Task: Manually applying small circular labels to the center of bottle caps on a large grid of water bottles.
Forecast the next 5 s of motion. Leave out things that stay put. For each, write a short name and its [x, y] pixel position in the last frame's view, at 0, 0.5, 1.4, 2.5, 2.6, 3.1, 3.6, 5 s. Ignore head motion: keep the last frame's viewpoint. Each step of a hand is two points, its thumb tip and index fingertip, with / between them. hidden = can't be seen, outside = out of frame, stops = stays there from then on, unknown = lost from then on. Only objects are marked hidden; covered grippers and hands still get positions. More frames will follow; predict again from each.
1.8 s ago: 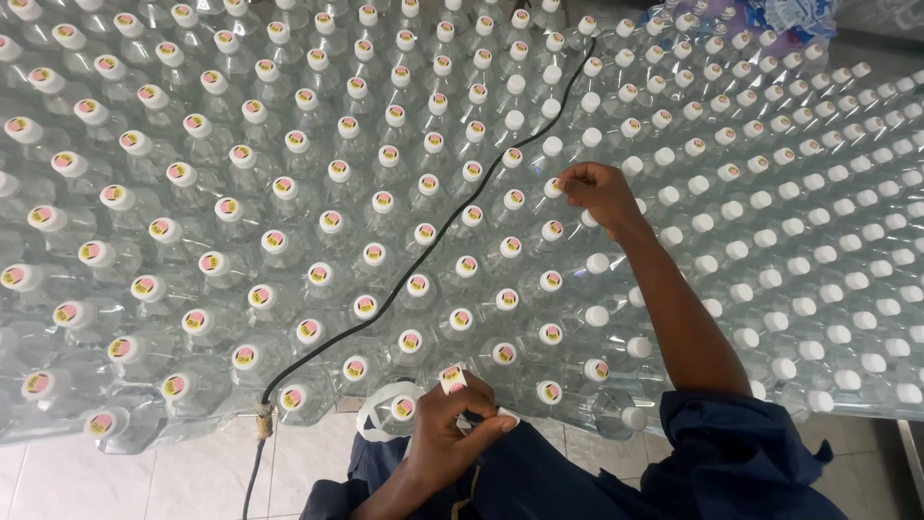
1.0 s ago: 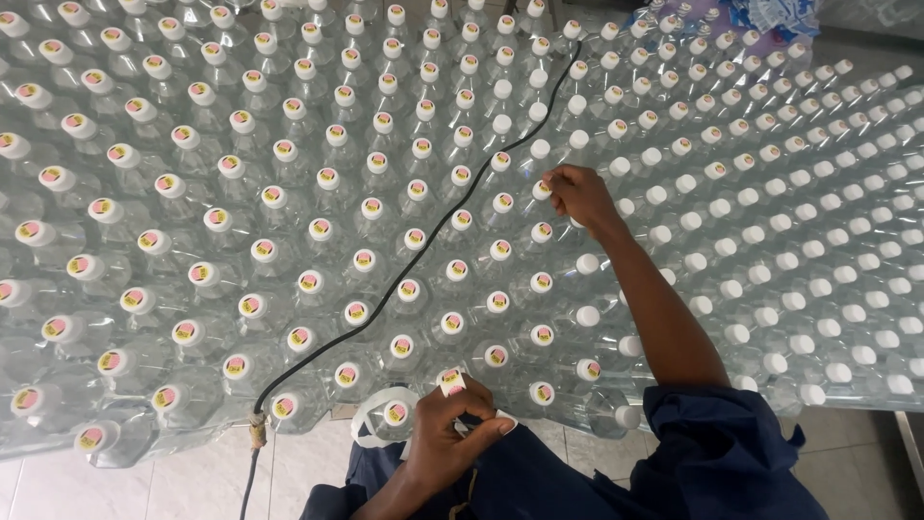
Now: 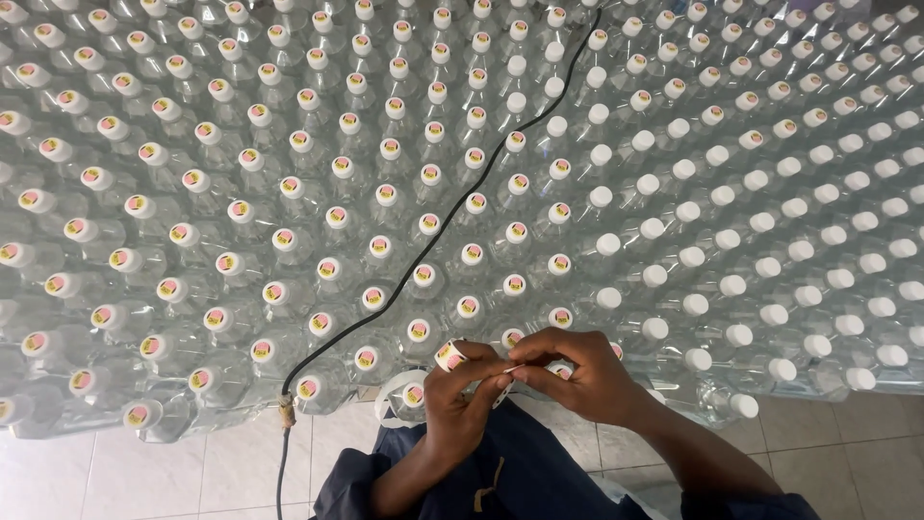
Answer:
strip of round labels: [450, 355] [463, 369] [499, 384] [487, 371] [491, 376] [499, 377] [509, 374] [537, 389]
round pink and yellow sticker: [513, 368] [585, 233] [598, 193] stops
round pink and yellow sticker: hidden hidden hidden [550, 388] [554, 388] [622, 296] [613, 296] [612, 296]
left hand: [507, 376]/[514, 362] [520, 408]/[507, 407] [547, 441]/[531, 440] [549, 401]/[543, 373] [547, 398]/[551, 382] [568, 417]/[551, 415] [573, 422]/[551, 423] [606, 410]/[610, 398]
right hand: [517, 376]/[513, 357] [591, 244]/[586, 236] [600, 189]/[615, 162] [554, 394]/[553, 382] [556, 396]/[555, 383] [626, 301]/[623, 299] [613, 295]/[615, 297] [607, 412]/[605, 392]

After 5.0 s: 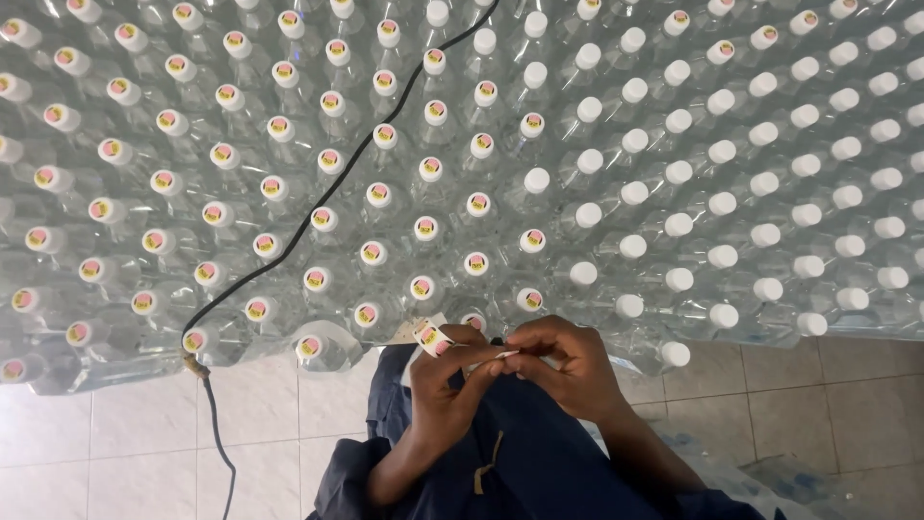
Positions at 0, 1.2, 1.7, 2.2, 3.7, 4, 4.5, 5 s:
strip of round labels: [432, 339] [456, 343] [450, 336] [451, 328] [406, 337] [358, 342] [341, 323] [357, 336]
round pink and yellow sticker: [507, 355] [586, 272] [586, 268] [581, 273] stops
round pink and yellow sticker: hidden hidden hidden hidden [485, 143] [487, 35] stops
left hand: [497, 362]/[505, 349] [525, 379]/[503, 384] [515, 382]/[495, 385] [518, 378]/[502, 372] [473, 395]/[448, 388] [413, 407]/[393, 400] [384, 383]/[375, 379] [402, 395]/[393, 388]
right hand: [511, 362]/[511, 342] [590, 271]/[590, 271] [591, 257]/[593, 256] [512, 378]/[516, 358] [514, 158]/[503, 147] [501, 30]/[500, 34] [496, 35]/[496, 41] [506, 25]/[496, 41]

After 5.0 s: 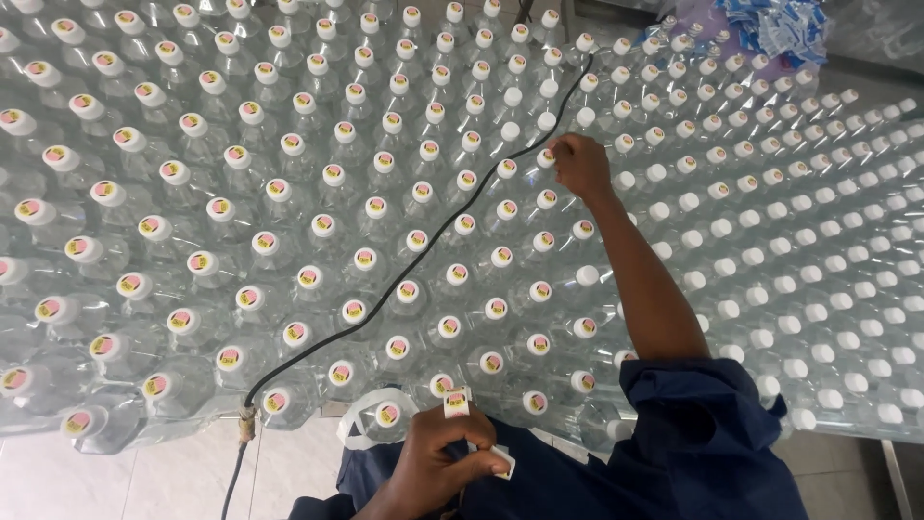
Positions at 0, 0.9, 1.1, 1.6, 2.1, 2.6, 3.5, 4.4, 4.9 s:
strip of round labels: [456, 403] [429, 385] [423, 383] [431, 393] [429, 387] [428, 384] [444, 405] [436, 397] [447, 376]
round pink and yellow sticker: hidden [494, 388] [488, 391] [523, 124] [514, 129] stops
round pink and yellow sticker: hidden hidden hidden hidden hidden hidden hidden [504, 392] [538, 85]
left hand: [506, 463]/[488, 456] [494, 395]/[495, 381] [490, 394]/[486, 388] [497, 423]/[492, 420] [491, 415]/[486, 415] [490, 412]/[487, 414] [510, 416]/[499, 425] [510, 401]/[499, 401] [516, 398]/[499, 409]
right hand: [561, 145]/[548, 155] [501, 393]/[494, 375] [500, 392]/[495, 389] [521, 123]/[523, 121] [514, 125]/[517, 130] [509, 123]/[523, 102] [523, 425]/[512, 404] [517, 398]/[513, 394] [541, 83]/[541, 88]

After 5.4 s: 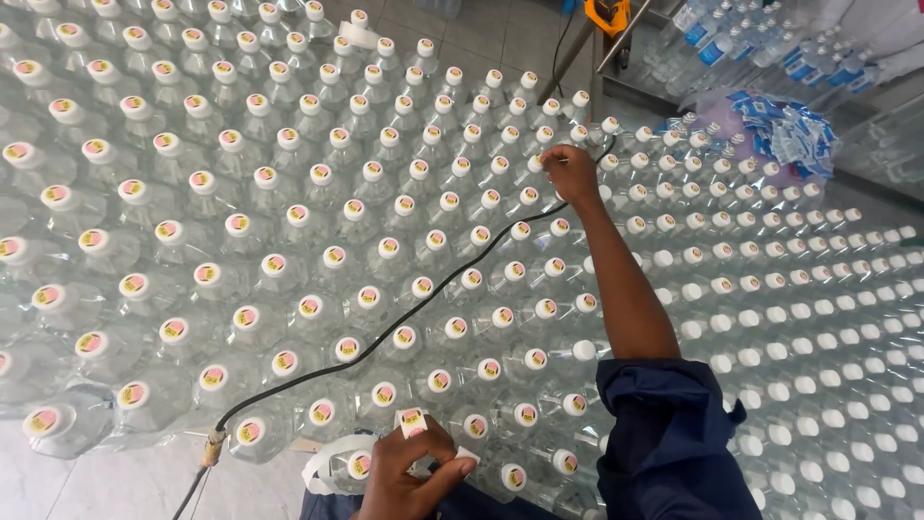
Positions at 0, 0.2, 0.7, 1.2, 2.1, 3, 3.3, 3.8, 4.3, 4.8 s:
strip of round labels: [413, 422] [410, 420] [410, 419] [383, 407] [395, 408] [402, 395] [402, 389] [403, 386] [413, 395] [406, 401]
round pink and yellow sticker: hidden hidden hidden hidden [467, 414] [566, 189] stops
left hand: [473, 458]/[448, 470] [471, 456]/[447, 468] [470, 453]/[449, 464] [441, 417]/[421, 445] [457, 414]/[465, 405] [468, 427]/[452, 432] [467, 419]/[452, 428] [466, 419]/[454, 427] [477, 430]/[464, 439] [473, 434]/[455, 439]
right hand: [543, 155]/[541, 162] [542, 157]/[540, 165] [534, 151]/[534, 158] [484, 347]/[474, 318] [476, 419]/[468, 404] [573, 184]/[571, 191] [568, 183]/[566, 188] [564, 185]/[568, 188] [584, 184]/[570, 187] [478, 450]/[472, 426]

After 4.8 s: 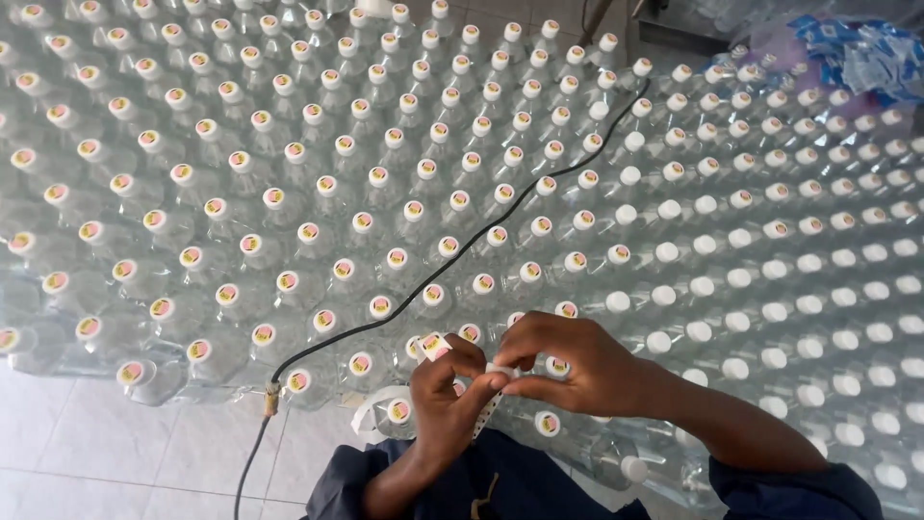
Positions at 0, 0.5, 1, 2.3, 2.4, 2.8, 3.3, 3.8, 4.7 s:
strip of round labels: [435, 347] [419, 367] [439, 346] [432, 324] [430, 323] [422, 337] [437, 346] [442, 375] [455, 376]
round pink and yellow sticker: hidden [493, 381] [552, 232] [599, 108] stops
round pink and yellow sticker: hidden hidden hidden hidden hidden hidden hidden [508, 414] [620, 304]
left hand: [501, 376]/[485, 383] [487, 383]/[488, 373] [508, 383]/[494, 384] [495, 351]/[479, 360] [493, 350]/[478, 357] [488, 367]/[467, 372] [502, 389]/[479, 392] [502, 414]/[508, 405] [514, 436]/[490, 432]
right hand: [506, 390]/[499, 367] [502, 386]/[493, 364] [566, 236]/[563, 238] [599, 105]/[622, 78] [597, 95]/[614, 89] [624, 91]/[615, 94] [498, 402]/[492, 382] [516, 416]/[510, 403] [624, 306]/[622, 306]

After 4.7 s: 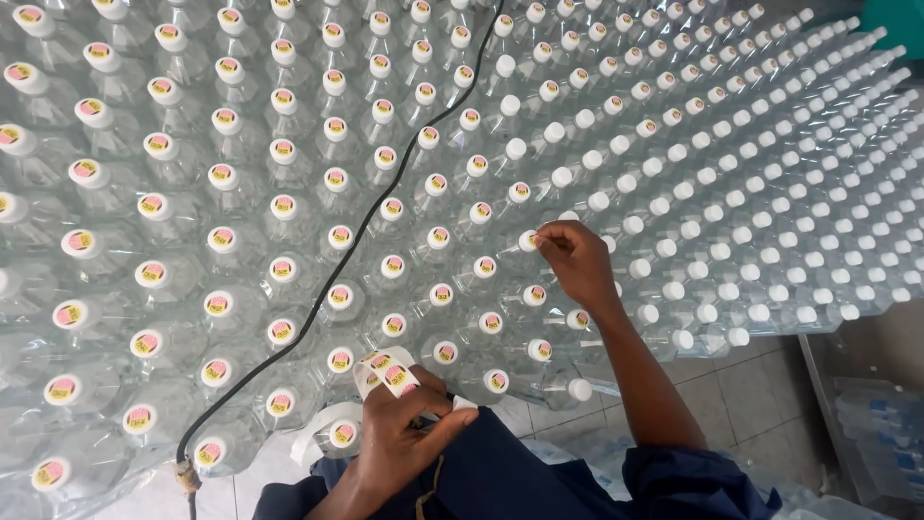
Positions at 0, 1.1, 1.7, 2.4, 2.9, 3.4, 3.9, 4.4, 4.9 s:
strip of round labels: [396, 376] [411, 392] [411, 391] [431, 377] [465, 419] [521, 430] [526, 431] [510, 427] [507, 418]
round pink and yellow sticker: hidden hidden hidden hidden hidden [593, 429] [602, 267] [578, 262] [579, 262]
left hand: [473, 414]/[448, 418] [494, 427]/[468, 435] [491, 428]/[467, 436] [508, 408]/[482, 424] [552, 427]/[539, 402] [591, 431]/[588, 422] [610, 460]/[586, 458] [593, 448]/[569, 452] [587, 441]/[566, 445]
right hand: [538, 240]/[537, 240] [538, 236]/[539, 239] [532, 237]/[543, 197] [521, 421]/[515, 374] [555, 411]/[549, 400] [598, 427]/[597, 423] [609, 269]/[602, 263] [585, 261]/[582, 261] [588, 265]/[585, 269]

